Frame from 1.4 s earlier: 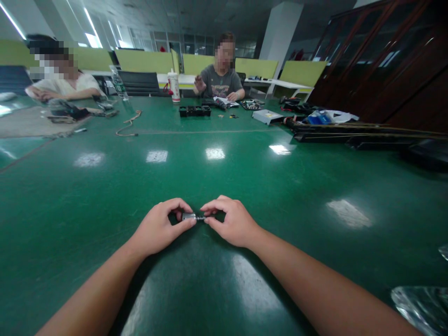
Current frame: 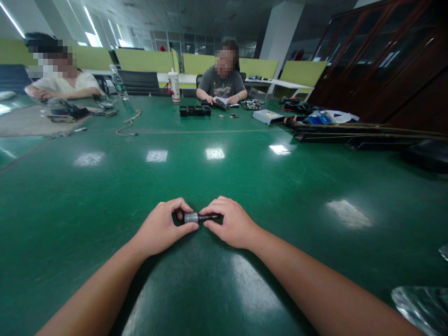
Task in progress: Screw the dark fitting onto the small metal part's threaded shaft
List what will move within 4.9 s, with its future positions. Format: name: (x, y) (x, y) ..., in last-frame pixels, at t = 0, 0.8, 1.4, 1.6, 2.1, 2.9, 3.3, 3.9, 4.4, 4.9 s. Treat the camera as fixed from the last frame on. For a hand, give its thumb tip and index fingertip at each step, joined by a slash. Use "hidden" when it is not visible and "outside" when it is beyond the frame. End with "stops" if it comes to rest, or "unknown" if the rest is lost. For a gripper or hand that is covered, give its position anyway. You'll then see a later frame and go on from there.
dark coiled fitting: (208, 217) (208, 218) (209, 218) (209, 218) (209, 214) (221, 204) (218, 207) (207, 214) stops
left hand: (197, 224)/(193, 218) (197, 224)/(193, 218) (197, 224)/(193, 219) (197, 224)/(193, 218) (198, 222)/(192, 218) (194, 215)/(189, 211) (194, 215)/(189, 211) (199, 219)/(194, 216) (198, 222)/(194, 217) (197, 224)/(194, 217)
right hand: (205, 223)/(199, 218) (204, 224)/(200, 219) (204, 224)/(203, 220) (204, 223)/(204, 219) (209, 219)/(207, 216) (218, 209)/(214, 206) (214, 212)/(209, 208) (208, 218)/(202, 210) (208, 219)/(202, 212) (209, 221)/(200, 214)

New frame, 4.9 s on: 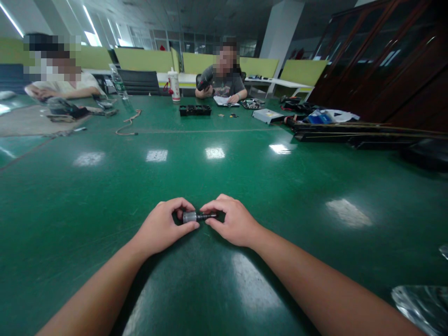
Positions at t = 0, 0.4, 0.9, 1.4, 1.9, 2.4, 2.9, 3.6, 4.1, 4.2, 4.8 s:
dark coiled fitting: (206, 216) (206, 215) (207, 216) (207, 215) (207, 214) (208, 214) (212, 213) (222, 206) (219, 209) (208, 213) (206, 218)
right hand: (209, 221)/(200, 214) (207, 220)/(199, 214) (206, 222)/(200, 216) (207, 220)/(203, 216) (208, 219)/(205, 215) (210, 217)/(206, 215) (214, 216)/(210, 213) (221, 209)/(217, 207) (216, 214)/(210, 211) (211, 216)/(206, 209) (206, 220)/(201, 212)

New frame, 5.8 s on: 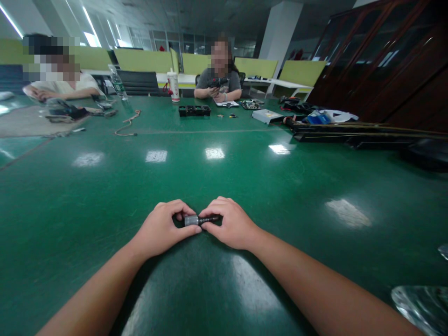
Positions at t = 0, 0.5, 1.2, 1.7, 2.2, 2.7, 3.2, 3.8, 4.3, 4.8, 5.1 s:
dark coiled fitting: (209, 219) (209, 219) (209, 219) (208, 218) (209, 218) (209, 218) (209, 218) (222, 209) (217, 211) (206, 218) (207, 217)
right hand: (203, 226)/(199, 220) (204, 225)/(200, 220) (204, 224)/(201, 220) (204, 224)/(201, 220) (204, 224)/(201, 220) (204, 224)/(200, 220) (208, 222)/(206, 219) (218, 214)/(216, 213) (215, 215)/(209, 214) (212, 221)/(198, 219) (206, 222)/(198, 218)

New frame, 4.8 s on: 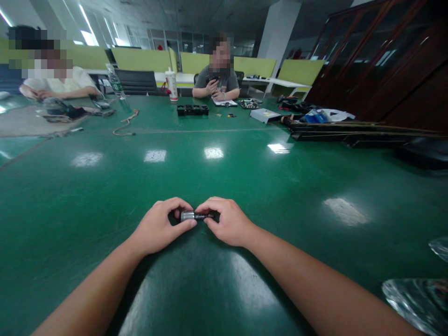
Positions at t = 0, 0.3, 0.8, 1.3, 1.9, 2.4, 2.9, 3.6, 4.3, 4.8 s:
dark coiled fitting: (204, 216) (204, 215) (204, 214) (203, 215) (203, 217) (204, 216) (203, 215) (219, 206) (204, 216) (204, 215)
right hand: (209, 219)/(195, 217) (203, 220)/(196, 216) (201, 220)/(198, 216) (200, 221)/(195, 216) (199, 224)/(193, 216) (200, 222)/(198, 218) (204, 219)/(200, 217) (217, 210)/(211, 208) (204, 219)/(195, 203) (207, 218)/(198, 208)

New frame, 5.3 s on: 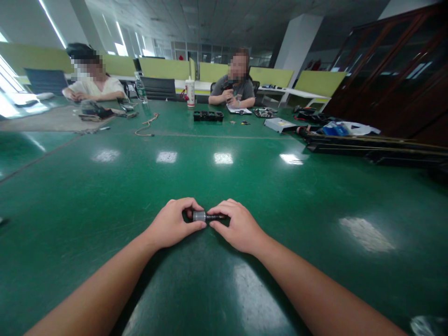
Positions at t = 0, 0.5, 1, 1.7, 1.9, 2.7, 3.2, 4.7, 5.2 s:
dark coiled fitting: (216, 217) (216, 218) (216, 217) (223, 213) (232, 207) (216, 215) (217, 214) (219, 214) (223, 211)
left hand: (204, 224)/(202, 217) (204, 224)/(202, 217) (204, 225)/(202, 217) (203, 219)/(202, 213) (203, 218)/(201, 212) (206, 221)/(205, 215) (206, 223)/(205, 216) (205, 220)/(204, 213) (203, 214)/(204, 208)
right hand: (213, 223)/(206, 217) (215, 222)/(209, 218) (215, 222)/(212, 219) (221, 217)/(218, 214) (230, 211)/(225, 209) (215, 220)/(207, 210) (215, 220)/(209, 212) (218, 218)/(216, 216) (220, 215)/(218, 213)

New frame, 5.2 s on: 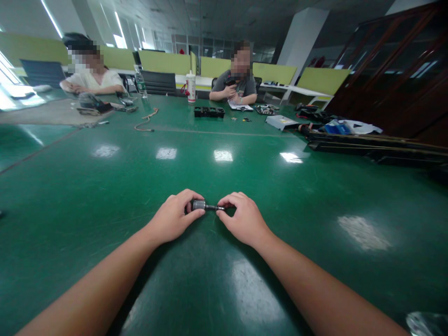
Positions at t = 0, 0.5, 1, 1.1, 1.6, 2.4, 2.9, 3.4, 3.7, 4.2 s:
right hand: (220, 211)/(218, 209) (226, 207)/(224, 205) (220, 210)/(215, 205) (219, 211)/(212, 204) (218, 212)/(211, 206) (217, 215)/(211, 207) (214, 216)/(208, 208) (216, 214)/(212, 209) stops

